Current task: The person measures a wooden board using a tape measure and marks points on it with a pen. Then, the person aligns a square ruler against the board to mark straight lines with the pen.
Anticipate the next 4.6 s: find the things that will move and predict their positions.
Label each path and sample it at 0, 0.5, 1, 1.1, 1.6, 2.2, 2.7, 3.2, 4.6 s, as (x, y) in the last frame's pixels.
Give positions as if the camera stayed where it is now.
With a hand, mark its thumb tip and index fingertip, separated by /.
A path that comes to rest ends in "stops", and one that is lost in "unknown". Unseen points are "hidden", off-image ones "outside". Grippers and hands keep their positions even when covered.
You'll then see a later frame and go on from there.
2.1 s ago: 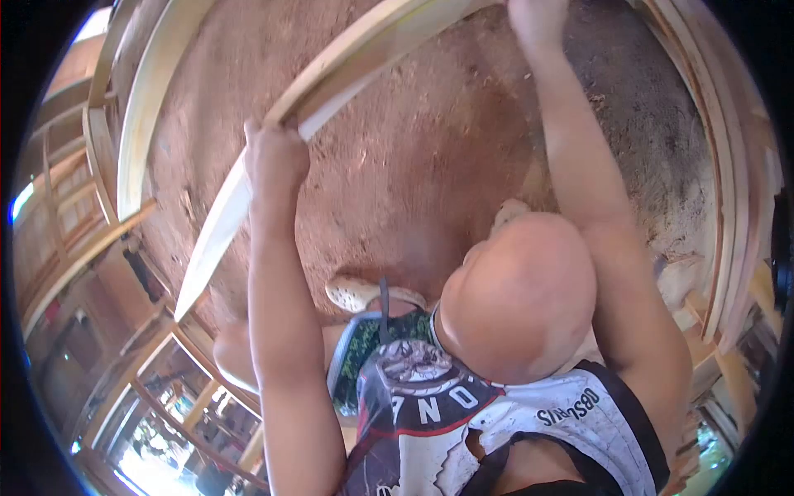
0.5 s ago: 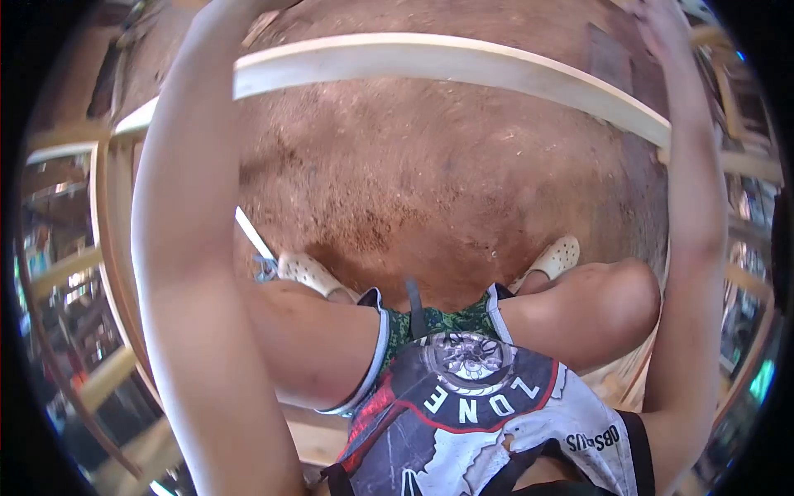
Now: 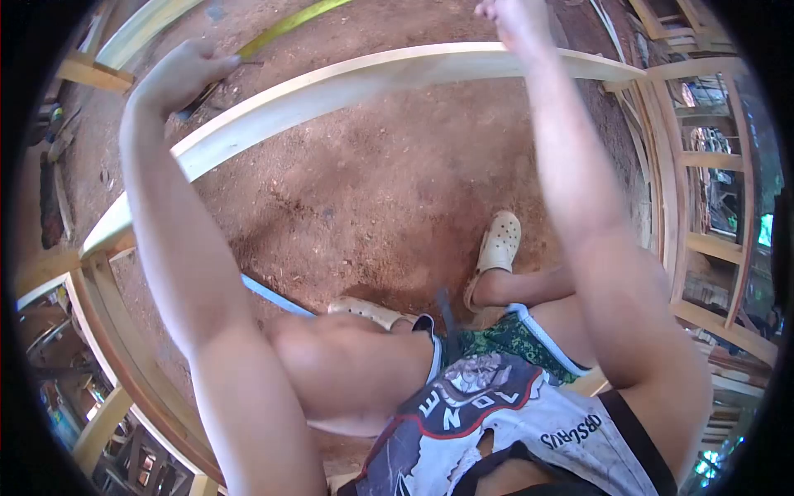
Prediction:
tape measure with yellow blade: (205, 89) (239, 136) (244, 132) (246, 130) (250, 125) (248, 124) (244, 128) (220, 134) (222, 130)
blue and clear pen: hidden (487, 57) (491, 55) (491, 51) (494, 43) (495, 40) (497, 36) (505, 23) (501, 16)
left hand: (236, 63)/(221, 77) (243, 140)/(232, 158) (248, 137)/(246, 146) (249, 136)/(246, 146) (249, 131)/(243, 145) (248, 131)/(242, 148) (249, 132)/(242, 149) (235, 130)/(222, 145) (226, 134)/(226, 143)
right hand: outside (451, 58)/(450, 52) (453, 56)/(457, 49) (455, 52)/(459, 46) (458, 43)/(461, 39) (459, 40)/(461, 36) (459, 37)/(463, 33) (460, 31)/(465, 28) (458, 28)/(464, 24)

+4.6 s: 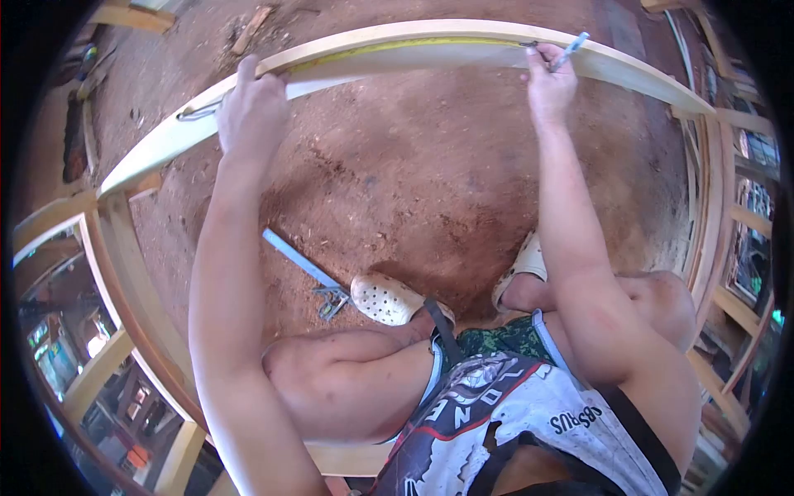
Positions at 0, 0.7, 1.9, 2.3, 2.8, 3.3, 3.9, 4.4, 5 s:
tape measure with yellow blade: (275, 77) (280, 82) (275, 69) (281, 80) (393, 40) (401, 39) (274, 69) (382, 46) (440, 45)
blue and clear pen: (568, 52) (571, 49) (575, 51) (576, 47) (575, 47) (576, 47) (575, 48) (462, 99) (385, 113)
right hand: (529, 49)/(534, 46) (530, 47)/(533, 45) (532, 46)/(536, 45) (533, 46)/(536, 44) (533, 45)/(535, 45) (533, 44)/(535, 43) (532, 44)/(535, 43) (442, 74)/(419, 89) (333, 80)/(330, 74)

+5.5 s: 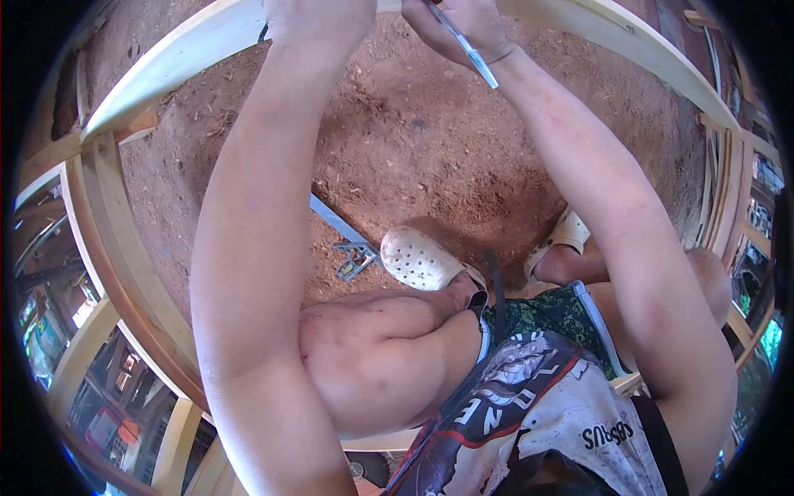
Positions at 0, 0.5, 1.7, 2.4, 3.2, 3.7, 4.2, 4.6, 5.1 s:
tape measure with yellow blade: hidden hidden hidden hidden outside outside (207, 130) (217, 124) (167, 156)
blue and clear pen: (463, 43) (463, 40) (469, 43) (470, 40) outside outside hidden (532, 71) (397, 40)
left hand: outside outside outside outside outside outside (225, 111)/(213, 123) (235, 106)/(232, 105) (172, 156)/(168, 159)
right hand: outside outside outside outside outside outside/(608, 7) unknown

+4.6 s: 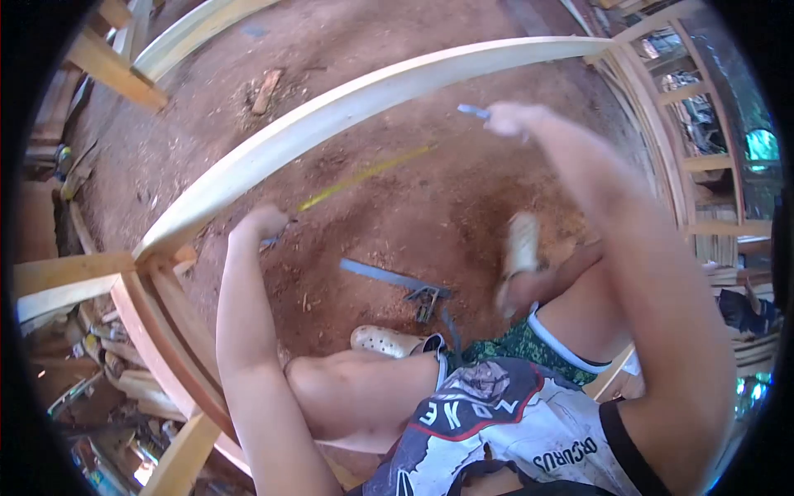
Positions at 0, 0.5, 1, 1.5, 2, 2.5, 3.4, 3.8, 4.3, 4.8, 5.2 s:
tape measure with yellow blade: (275, 232) (248, 258) (237, 234) (231, 202) (226, 195) (227, 195) (217, 200) (215, 189) (215, 181) stops
blue and clear pen: (476, 113) (398, 128) (407, 105) (421, 84) (416, 78) (417, 78) (421, 71) (424, 63) stops
left hand: (291, 212)/(282, 216) (252, 259)/(243, 266) (241, 232)/(234, 247) (232, 205)/(229, 212) (229, 200)/(227, 207) (229, 200)/(227, 208) (227, 201)/(224, 203) (220, 189)/(214, 201) (214, 197)/(217, 192) (214, 194)/(215, 196) (211, 191)/(212, 191)
right hand: (484, 119)/(488, 120) (387, 143)/(382, 143) (390, 120)/(386, 114) (396, 89)/(394, 82) (395, 84)/(396, 80) (395, 84)/(397, 80) (394, 80)/(397, 77) stops

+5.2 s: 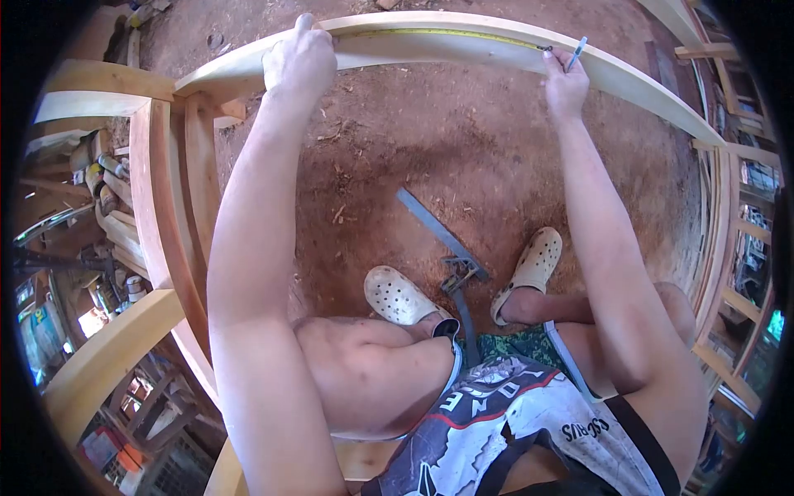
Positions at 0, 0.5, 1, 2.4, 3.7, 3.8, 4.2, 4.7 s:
tape measure with yellow blade: (328, 38) (329, 39) (334, 41) (457, 35) (443, 32) (443, 32) (328, 71) (435, 139)
blue and clear pen: (576, 55) (576, 54) (575, 97) (406, 85) (405, 83) (404, 82) (458, 100) (444, 91)
left hand: (322, 45)/(320, 48) (317, 53)/(323, 53) (318, 49)/(319, 51) (325, 48)/(323, 52) (324, 45)/(320, 45) (324, 44)/(321, 45) (333, 75)/(330, 81) (423, 108)/(426, 107)
right hand: (547, 51)/(547, 52) (546, 50)/(548, 51) (566, 65)/(540, 60) (368, 61)/(364, 52) (364, 56)/(363, 51) (365, 54)/(361, 49) (427, 92)/(413, 89) (425, 108)/(411, 100)

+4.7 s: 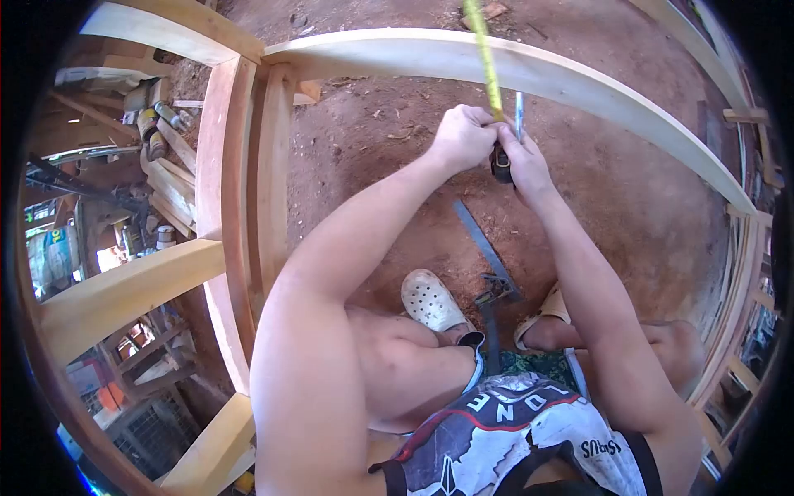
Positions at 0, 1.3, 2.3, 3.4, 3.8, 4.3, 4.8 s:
tape measure with yellow blade: (501, 159) (577, 95) (540, 242) (544, 252) stops
blue and clear pen: (519, 118) (566, 76) (526, 204) (484, 255) (541, 159) (549, 101) (589, 142)
metal combination square: (491, 259) (491, 259) (494, 263) (483, 266) (517, 170) (523, 122) (466, 53)
left hand: (500, 128)/(501, 128) (313, 54)/(312, 54) (476, 238)/(480, 236) (456, 241)/(459, 236) (491, 170)/(474, 159) (509, 164)/(491, 164) (448, 85)/(451, 79)
right hand: (501, 129)/(488, 119) (569, 89)/(575, 94) (525, 219)/(530, 220) (482, 272)/(485, 269) (516, 176)/(512, 183) (522, 118)/(515, 125) (580, 120)/(558, 127)

